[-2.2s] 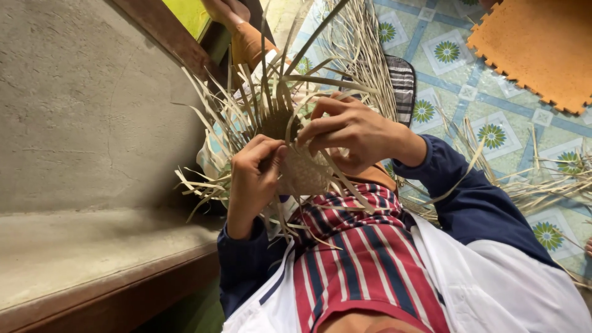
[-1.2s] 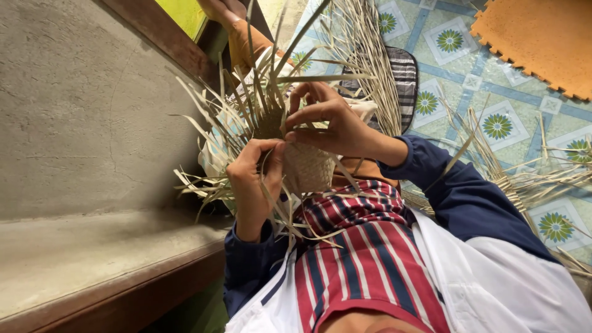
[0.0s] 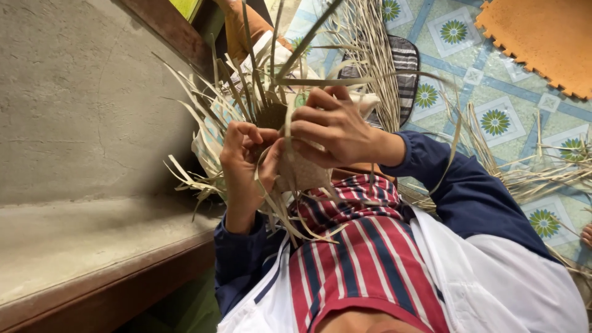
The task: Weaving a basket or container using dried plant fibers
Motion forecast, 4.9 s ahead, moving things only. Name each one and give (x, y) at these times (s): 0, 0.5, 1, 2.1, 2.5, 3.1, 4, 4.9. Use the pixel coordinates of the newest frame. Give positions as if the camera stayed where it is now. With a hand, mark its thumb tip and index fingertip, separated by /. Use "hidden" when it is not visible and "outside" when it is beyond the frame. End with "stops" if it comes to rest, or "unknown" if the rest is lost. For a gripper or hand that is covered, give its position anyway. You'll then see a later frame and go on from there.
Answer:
left hand: (284, 136)/(261, 141) (283, 142)/(258, 135) (291, 140)/(268, 137) (300, 138)/(298, 132) (288, 144)/(280, 133) (281, 138)/(269, 131) (295, 158)/(291, 133) (295, 137)/(303, 133)
right hand: (291, 140)/(290, 135) (294, 147)/(294, 145) (294, 133)/(299, 133) (312, 137)/(312, 145) (285, 131)/(279, 124) (300, 147)/(318, 154) (332, 73)/(339, 86) (293, 151)/(324, 108)

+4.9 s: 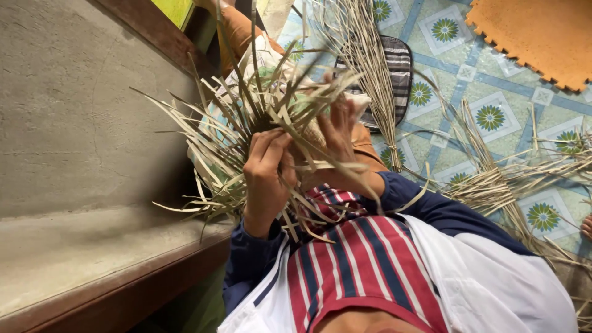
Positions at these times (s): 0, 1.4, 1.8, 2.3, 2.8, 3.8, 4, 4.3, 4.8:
partly woven straw basket: (285, 139) (288, 142) (278, 118) (273, 94) (294, 98) (302, 106) (299, 107) stops
left hand: (287, 140)/(295, 136) (287, 143)/(292, 146) (263, 91)/(253, 73) (260, 83)/(243, 54) (278, 102)/(274, 88) (290, 114)/(285, 106) (285, 116)/(267, 97) (282, 121)/(262, 105) (294, 122)/(281, 112)
right hand: (287, 154)/(316, 110) (299, 151)/(300, 129) (270, 99)/(268, 77) (266, 102)/(266, 102) (283, 96)/(288, 83) (288, 130)/(291, 122) (294, 121)/(303, 126) (302, 128)/(298, 122) (300, 113)/(305, 107)

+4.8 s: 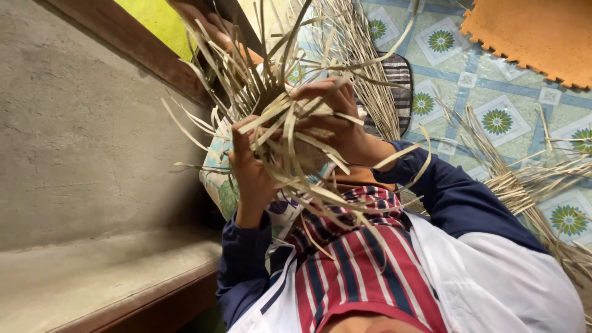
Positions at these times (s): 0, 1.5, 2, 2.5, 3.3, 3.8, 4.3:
left hand: (287, 140)/(275, 132) (287, 136)/(284, 134) (281, 136)/(260, 131) (289, 141)/(263, 137) (277, 130)/(260, 126) (279, 139)/(261, 132) (287, 134)/(269, 124)
right hand: (292, 132)/(296, 125) (282, 130)/(290, 87) (289, 149)/(294, 148) (296, 150)/(297, 148) (314, 150)/(319, 154) (284, 139)/(282, 135) (299, 141)/(294, 129)

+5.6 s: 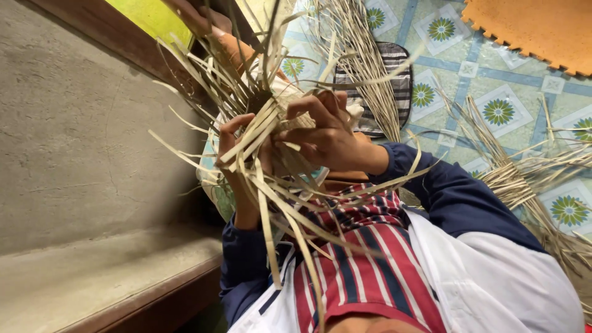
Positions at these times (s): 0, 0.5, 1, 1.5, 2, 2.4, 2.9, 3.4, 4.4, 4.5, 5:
left hand: (271, 133)/(251, 116) (276, 142)/(247, 126) (273, 142)/(258, 127) (273, 142)/(267, 134) (263, 139)/(258, 130) (269, 139)/(256, 128) (278, 145)/(268, 142) (280, 148)/(273, 142) (272, 140)/(249, 138) (271, 139)/(249, 137) (258, 137)/(251, 132)
right hand: (285, 140)/(282, 138) (293, 147)/(287, 145) (295, 159)/(289, 161) (293, 157)/(285, 158) (292, 137)/(281, 132) (293, 139)/(280, 135) (288, 134)/(284, 137) (296, 132)/(278, 137) (290, 146)/(275, 146) (286, 143)/(277, 141) (269, 156)/(275, 125)

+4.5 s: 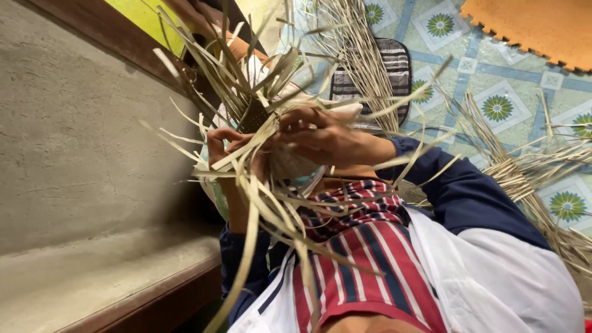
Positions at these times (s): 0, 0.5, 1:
left hand: (273, 141)/(251, 139) (259, 139)/(252, 134) (188, 207)/(185, 156)
right hand: (288, 145)/(279, 143) (271, 157)/(277, 126) (265, 149)/(273, 128)

